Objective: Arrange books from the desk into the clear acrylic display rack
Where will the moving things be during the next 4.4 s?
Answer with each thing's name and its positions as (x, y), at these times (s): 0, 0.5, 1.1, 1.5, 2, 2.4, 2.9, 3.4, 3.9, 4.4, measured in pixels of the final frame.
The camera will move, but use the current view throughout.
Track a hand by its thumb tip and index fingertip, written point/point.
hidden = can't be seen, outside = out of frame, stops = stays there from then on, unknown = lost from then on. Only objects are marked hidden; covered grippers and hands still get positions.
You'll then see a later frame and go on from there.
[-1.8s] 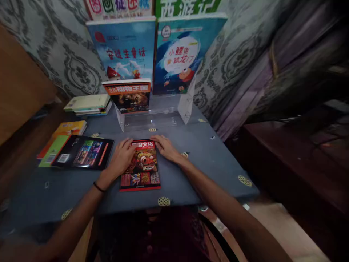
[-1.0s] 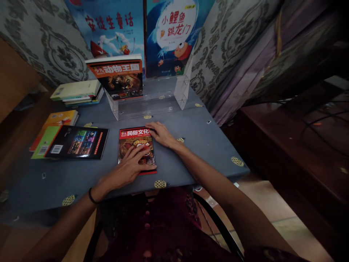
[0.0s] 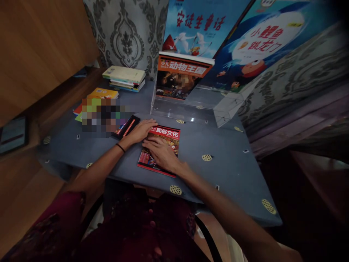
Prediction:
red book with a folk mask cover (民俗文化): (161, 149) (161, 149) (161, 149) (160, 149) (160, 151) (164, 139) (168, 110) (182, 76) (185, 60) (181, 67)
left hand: (151, 127)/(158, 125) (152, 127)/(158, 125) (149, 128)/(156, 124) (152, 136)/(155, 125) (156, 130)/(155, 131) (157, 114)/(158, 118) (160, 80)/(160, 86) (171, 46)/(170, 52) (170, 28)/(172, 36) (163, 47)/(162, 47)
right hand: (150, 150)/(138, 147) (151, 183)/(136, 174) (177, 186)/(167, 172) (169, 157)/(167, 144) (169, 141)/(175, 128) (183, 131)/(172, 130) (188, 100)/(182, 109) (200, 67)/(195, 75) (204, 56)/(197, 59) (196, 68)/(192, 69)

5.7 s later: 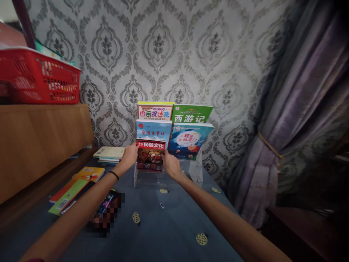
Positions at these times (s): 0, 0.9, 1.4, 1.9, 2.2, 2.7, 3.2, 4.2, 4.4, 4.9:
right hand: (163, 155)/(163, 154) (164, 152)/(164, 155) (164, 152)/(163, 155) (164, 152)/(163, 156) (163, 152)/(163, 156) (163, 153)/(163, 156) (163, 153)/(163, 157) (163, 153)/(163, 158) (161, 155)/(163, 162) (149, 155)/(146, 150)

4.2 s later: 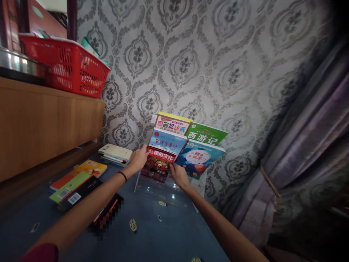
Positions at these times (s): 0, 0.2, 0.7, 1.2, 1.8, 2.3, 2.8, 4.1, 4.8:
left hand: (146, 153)/(146, 148) (146, 153)/(146, 149) (146, 154)/(147, 150) (141, 152)/(147, 148) (142, 159)/(146, 157) (143, 152)/(149, 146) (156, 133)/(156, 138) (148, 147)/(148, 145) (149, 157)/(150, 153)
right hand: (170, 164)/(169, 169) (168, 166)/(168, 173) (157, 164)/(154, 157) (156, 163)/(155, 158) (156, 163)/(154, 158) (156, 163)/(154, 158) (156, 163)/(155, 158) (156, 163)/(154, 156) (153, 172)/(150, 166)

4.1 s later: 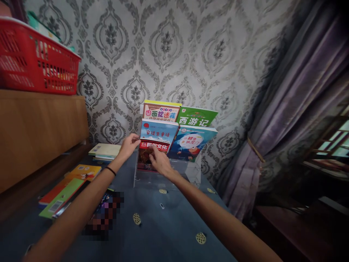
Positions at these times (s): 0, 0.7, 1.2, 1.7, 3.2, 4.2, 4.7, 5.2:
black and orange book of historic sites (名胜典故): (97, 205) (97, 205) (97, 205) (97, 205) (97, 205) (97, 205) (95, 208) (107, 216)
left hand: (140, 141)/(140, 138) (142, 152)/(143, 147) unknown
right hand: (151, 156)/(148, 149) (149, 165)/(145, 159) (145, 188)/(140, 183) (166, 164)/(163, 159) (165, 152)/(170, 137) (156, 156)/(152, 145) (152, 163)/(149, 152) (152, 169)/(147, 159)

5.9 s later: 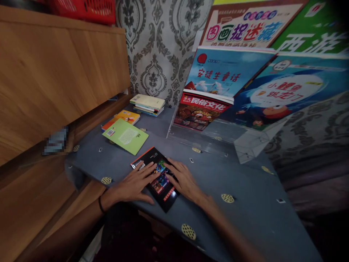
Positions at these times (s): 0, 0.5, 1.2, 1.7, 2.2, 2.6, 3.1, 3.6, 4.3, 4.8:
black and orange book of historic sites (名胜典故): (158, 178) (161, 194) (175, 166) (177, 174) (181, 167) (178, 168) (182, 171) (177, 178) stops
left hand: (153, 205)/(161, 173) (156, 222)/(174, 204) (167, 136)/(170, 142) (161, 159)/(165, 152) (157, 160)/(166, 154) (159, 158)/(165, 155) (175, 163)/(188, 158) (163, 156)/(168, 149) (159, 155)/(166, 148) (160, 154)/(166, 149)
right hand: (167, 174)/(161, 164) (174, 193)/(167, 180) (182, 182)/(172, 182) (195, 185)/(196, 188) (158, 166)/(163, 151) (182, 161)/(187, 152) (187, 162)/(187, 152) (186, 161)/(186, 152) (152, 181)/(157, 163) (155, 196)/(153, 180)

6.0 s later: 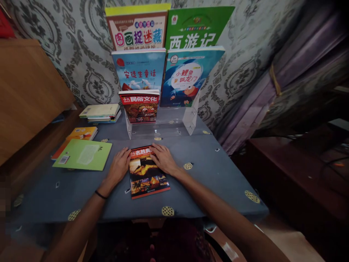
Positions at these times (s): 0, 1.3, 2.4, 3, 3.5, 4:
left hand: (129, 156)/(131, 150) (146, 149)/(152, 144) (149, 149)/(153, 145) (156, 175)/(162, 169) (159, 191)/(169, 187) (149, 191)/(161, 187)
right hand: (151, 154)/(148, 148) (158, 152)/(153, 139) (167, 161)/(154, 153) (170, 162)/(158, 148) (163, 163)/(155, 156) (160, 174)/(155, 164)

